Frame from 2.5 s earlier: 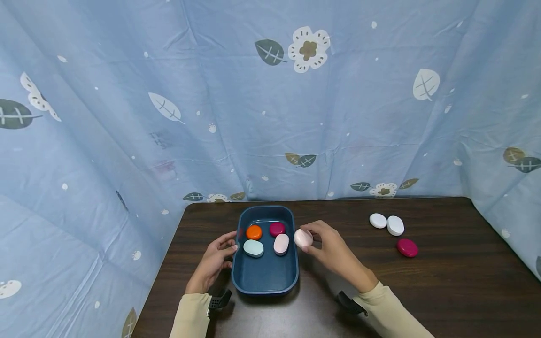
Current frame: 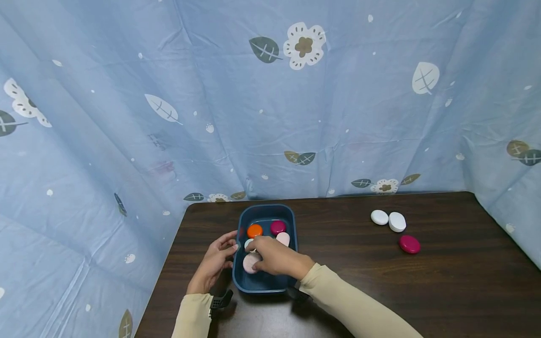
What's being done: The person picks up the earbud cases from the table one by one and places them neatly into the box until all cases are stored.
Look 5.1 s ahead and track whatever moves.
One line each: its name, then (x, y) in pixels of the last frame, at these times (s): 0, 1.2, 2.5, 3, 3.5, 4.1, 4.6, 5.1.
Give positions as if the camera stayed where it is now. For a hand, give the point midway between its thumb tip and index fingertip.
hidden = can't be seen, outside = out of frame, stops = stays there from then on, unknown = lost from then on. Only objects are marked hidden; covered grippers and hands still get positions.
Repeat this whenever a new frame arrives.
round magenta earbud case: (409, 244) (409, 244) (409, 244) (409, 242) (407, 243) (392, 246) (366, 244) (337, 242)
right hand: (245, 264) (337, 240) (406, 240) (409, 240) (407, 244) (389, 246) (362, 246) (333, 244)

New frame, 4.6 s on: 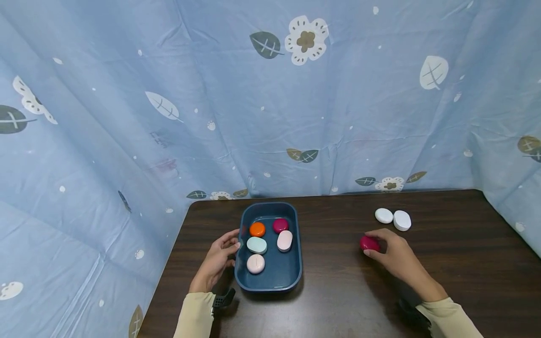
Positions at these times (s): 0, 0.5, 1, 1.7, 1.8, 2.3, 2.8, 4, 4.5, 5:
round magenta earbud case: (369, 244) (340, 242) (315, 240) (290, 243) (288, 244) (279, 249) (277, 253) (279, 260) stops
right hand: (366, 246) (336, 244) (309, 243) (284, 247) (281, 248) (273, 254) (271, 258) (328, 233) (368, 224) (394, 222)

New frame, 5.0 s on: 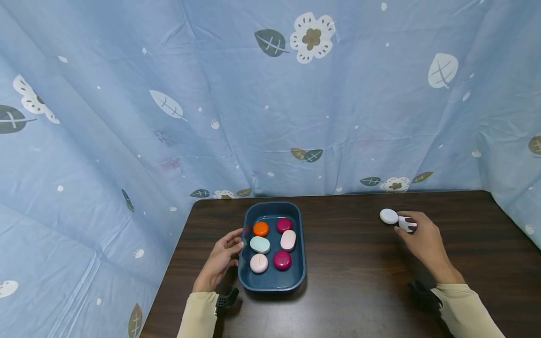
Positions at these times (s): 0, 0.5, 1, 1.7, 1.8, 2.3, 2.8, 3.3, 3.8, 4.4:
oblong white earbud case: (407, 223) (407, 221) (407, 221) (408, 222) (408, 223) (406, 222) (364, 222) (326, 228) (300, 236) (281, 247)
right hand: (399, 223) (407, 221) (408, 221) (410, 224) (411, 225) (409, 223) (364, 223) (325, 228) (296, 239) (275, 250)

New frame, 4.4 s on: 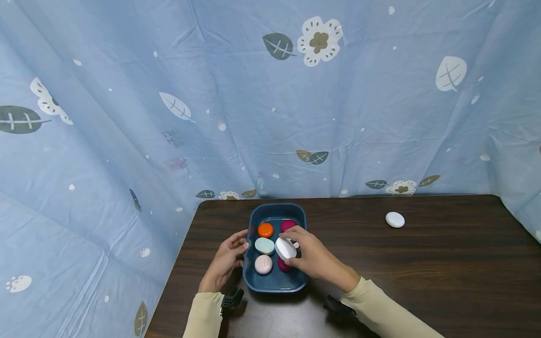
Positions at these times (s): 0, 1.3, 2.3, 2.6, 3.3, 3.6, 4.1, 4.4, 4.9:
oblong white earbud case: (286, 249) (268, 280) (273, 281) stops
right hand: (280, 252) (258, 275) (355, 232) (377, 227) (397, 221) (398, 221) (398, 222) (396, 221) (391, 222)

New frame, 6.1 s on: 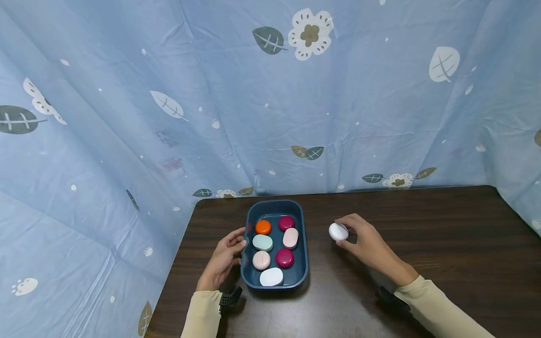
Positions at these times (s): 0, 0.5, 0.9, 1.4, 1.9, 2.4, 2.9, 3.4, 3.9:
round white earbud case: (338, 231) (325, 239) (312, 242) (295, 250) (288, 263) (289, 268) (291, 275) stops
right hand: (337, 234) (322, 243) (308, 246) (292, 256) (285, 270) (285, 274) (300, 255) (339, 245) (373, 242)

